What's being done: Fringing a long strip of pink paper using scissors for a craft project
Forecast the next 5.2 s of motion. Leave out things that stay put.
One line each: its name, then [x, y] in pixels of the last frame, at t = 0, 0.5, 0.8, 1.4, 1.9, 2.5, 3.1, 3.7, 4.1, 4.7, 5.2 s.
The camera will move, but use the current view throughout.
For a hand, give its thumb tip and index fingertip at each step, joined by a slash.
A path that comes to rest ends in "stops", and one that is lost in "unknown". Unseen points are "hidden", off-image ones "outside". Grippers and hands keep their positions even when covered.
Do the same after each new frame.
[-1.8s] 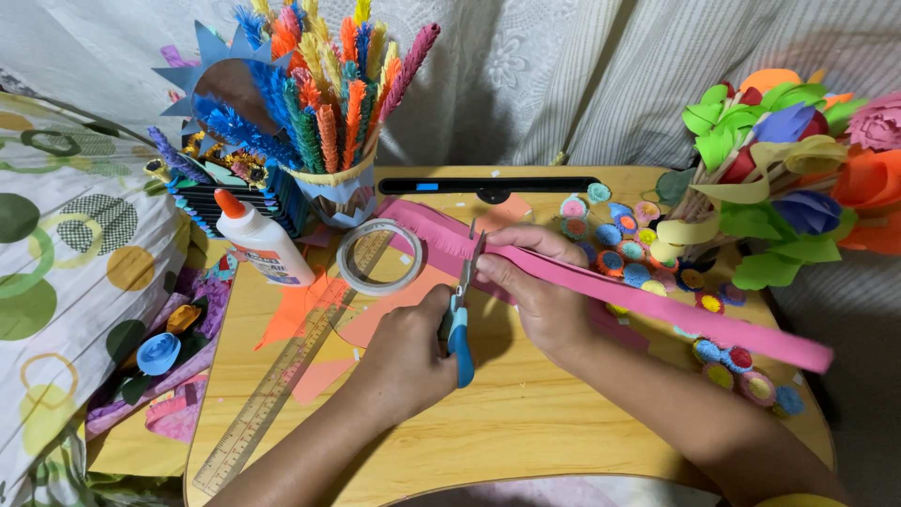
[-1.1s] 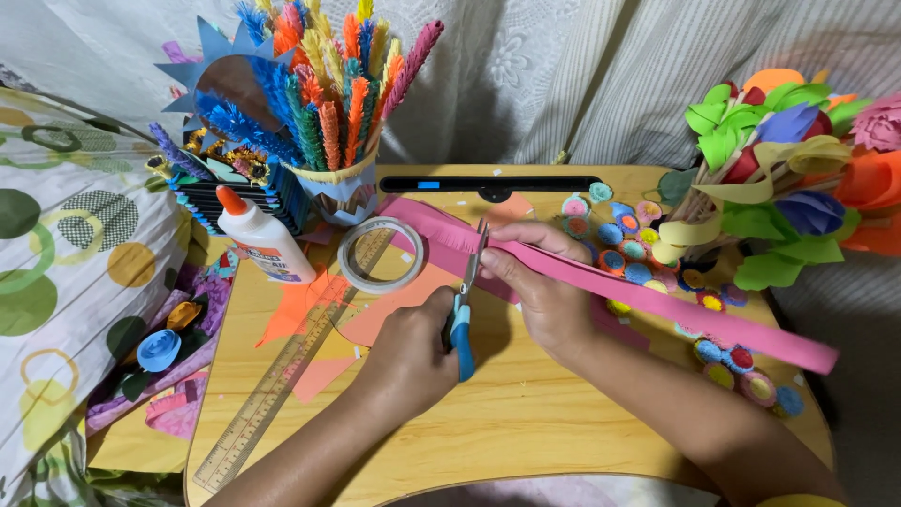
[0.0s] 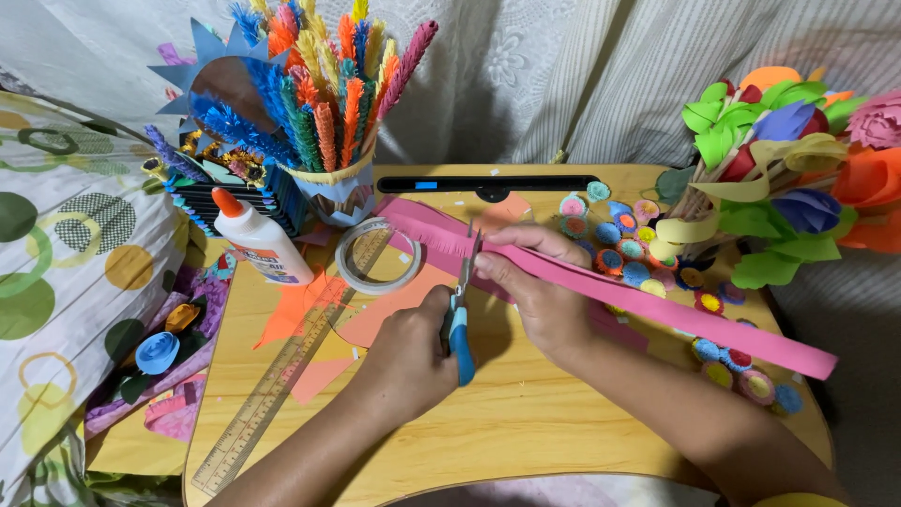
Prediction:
blue-handled scissors: [459, 296] [459, 296] [460, 293] [458, 292] [456, 292] [457, 294] [458, 295] [459, 291] [458, 292] [453, 294] [451, 320]
long pink paper strip: [608, 290] [603, 290] [602, 286] [599, 282] [596, 276] [593, 275] [599, 277] [603, 281] [604, 280] [598, 266] [610, 247]
left hand: [451, 350]/[447, 328] [449, 350]/[449, 329] [451, 343]/[446, 331] [453, 343]/[455, 322] [457, 339]/[451, 325] [463, 337]/[451, 334] [457, 335]/[449, 336] [458, 331]/[448, 329] [458, 331]/[448, 331] [459, 349]/[447, 327] [416, 353]/[428, 301]
right hand: [479, 262]/[490, 241] [479, 262]/[490, 242] [481, 257]/[489, 237] [473, 255]/[487, 233] [473, 254]/[486, 232] [474, 253]/[487, 231] [477, 252]/[489, 230] [477, 250]/[491, 228] [476, 253]/[490, 231] [498, 240]/[499, 223] [517, 239]/[511, 226]

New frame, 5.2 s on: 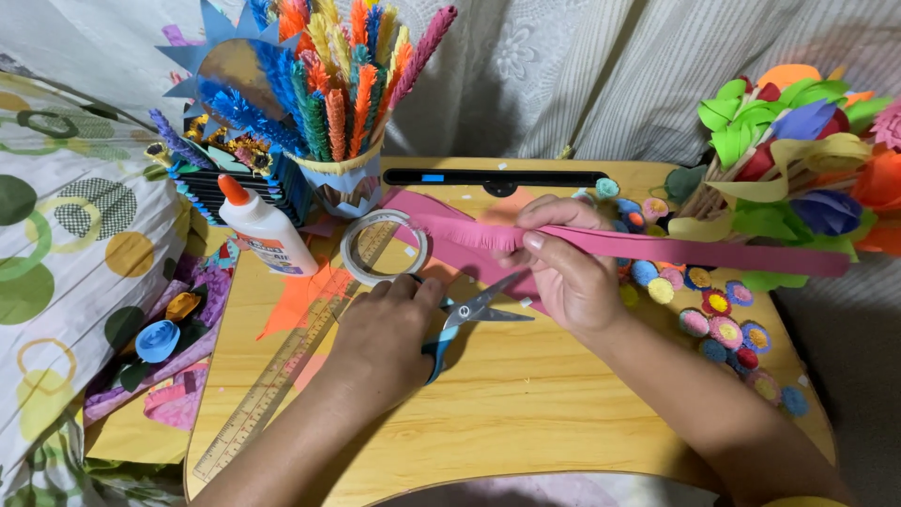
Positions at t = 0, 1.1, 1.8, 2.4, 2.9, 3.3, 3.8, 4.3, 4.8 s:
blue-handled scissors: [458, 315] [471, 297] [469, 292] stops
long pink paper strip: [625, 245] [612, 270] [599, 266] [607, 267] [608, 270] stops
left hand: [422, 348]/[434, 295] [471, 351]/[468, 323] [474, 337]/[469, 325] [472, 336]/[459, 326] stops
right hand: [530, 235]/[523, 222] [508, 247]/[510, 233] [493, 246]/[502, 231] stops

